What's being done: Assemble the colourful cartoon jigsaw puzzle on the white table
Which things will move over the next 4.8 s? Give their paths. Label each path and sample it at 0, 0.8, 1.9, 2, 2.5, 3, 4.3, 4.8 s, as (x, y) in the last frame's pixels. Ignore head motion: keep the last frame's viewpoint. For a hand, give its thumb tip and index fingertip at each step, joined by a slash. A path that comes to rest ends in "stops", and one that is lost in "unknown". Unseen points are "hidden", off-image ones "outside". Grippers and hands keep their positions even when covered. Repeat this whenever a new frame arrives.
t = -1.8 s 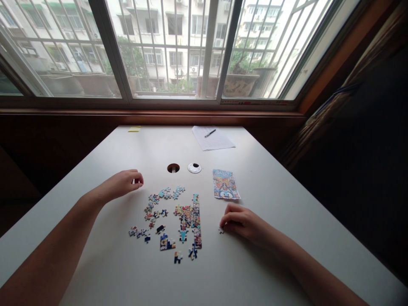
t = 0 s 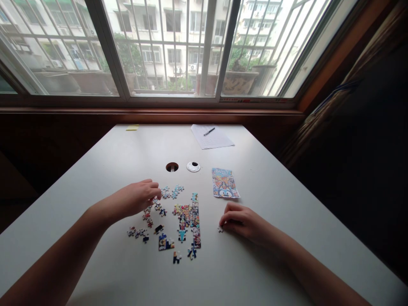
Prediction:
small white and dark patterned jigsaw piece: (156, 201) (161, 204) stops
dark blue and white jigsaw piece: (163, 212) (163, 212) (160, 217) (156, 219) (153, 221) stops
left hand: (152, 201)/(158, 204) (160, 202)/(163, 207) (152, 224)/(165, 221) (148, 226)/(161, 223) (146, 208)/(160, 205) (148, 208)/(159, 204) (142, 195)/(152, 191) (144, 197)/(147, 197)

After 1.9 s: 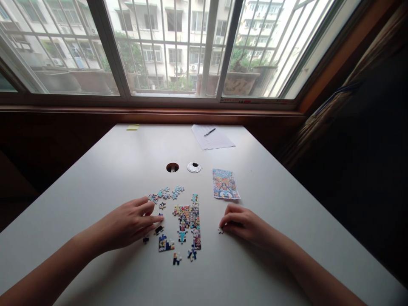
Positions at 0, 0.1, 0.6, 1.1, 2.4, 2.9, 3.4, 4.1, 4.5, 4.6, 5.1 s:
dark blue and white jigsaw piece: (161, 218) (156, 220) (153, 222) stops
left hand: (153, 225)/(166, 221) (149, 227)/(162, 224) (146, 209)/(160, 205) (148, 208)/(160, 205) (143, 196)/(152, 192) (144, 198)/(147, 197) (144, 221)/(149, 214) (143, 221)/(148, 217) (142, 219)/(149, 213) (142, 218)/(147, 211) (142, 216)/(143, 215)

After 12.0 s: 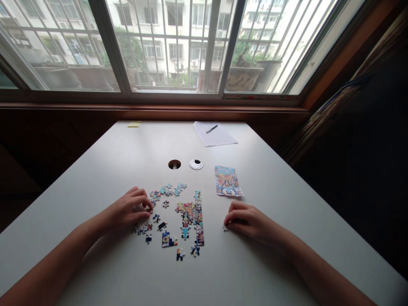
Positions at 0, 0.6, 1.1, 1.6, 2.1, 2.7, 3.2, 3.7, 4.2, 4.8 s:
red and pink multicoloured jigsaw piece: (150, 212) (150, 211) (151, 211) (150, 210) (155, 204) (181, 209) (184, 208) (180, 215) stops
left hand: (150, 214)/(151, 210) (150, 213)/(150, 210) (150, 214)/(152, 210) (148, 213)/(151, 210) (154, 206)/(155, 203) (182, 212)/(178, 211) (183, 210)/(180, 209) (166, 208)/(175, 207) (167, 214)/(176, 213) (168, 222)/(182, 219)
right hand: (229, 225)/(225, 226) (230, 225)/(225, 226) (230, 225)/(225, 226) (230, 226)/(225, 226) (229, 226)/(225, 226) (219, 214)/(215, 213) (186, 216)/(185, 211) (182, 218)/(185, 216) (182, 219)/(184, 214) (186, 221)/(183, 219)

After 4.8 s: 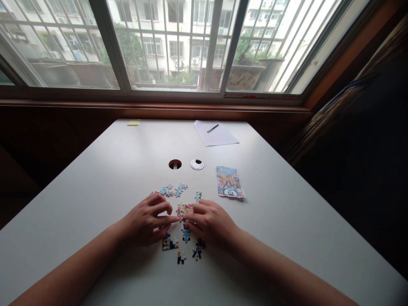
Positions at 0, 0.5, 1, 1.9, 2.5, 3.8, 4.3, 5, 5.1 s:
left hand: (168, 224)/(183, 221) (169, 222)/(183, 218) (169, 222)/(183, 217) (169, 224)/(184, 217) (169, 223)/(184, 217) (169, 222)/(182, 216) (169, 222)/(182, 216) (169, 219)/(181, 217) (167, 214)/(178, 212)

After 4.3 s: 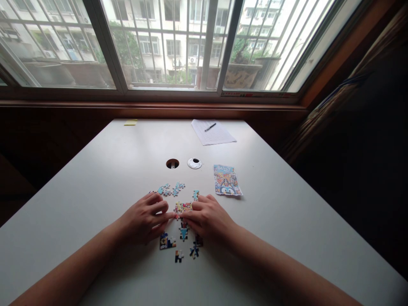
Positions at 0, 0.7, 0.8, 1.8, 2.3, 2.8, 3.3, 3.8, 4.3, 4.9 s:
left hand: (167, 221)/(180, 215) (167, 219)/(179, 215) (164, 213)/(176, 211) (138, 177)/(138, 176) (156, 194)/(155, 190) (156, 195)/(156, 192) (154, 193)/(157, 193) (152, 200)/(156, 192) stops
right hand: (185, 220)/(180, 218) (186, 221)/(180, 218) (186, 220)/(180, 218) (212, 185)/(206, 184) (239, 165)/(234, 164) (264, 160)/(260, 158) (262, 165)/(259, 163) (260, 167)/(257, 165) (258, 168)/(255, 166) (257, 169)/(254, 167)

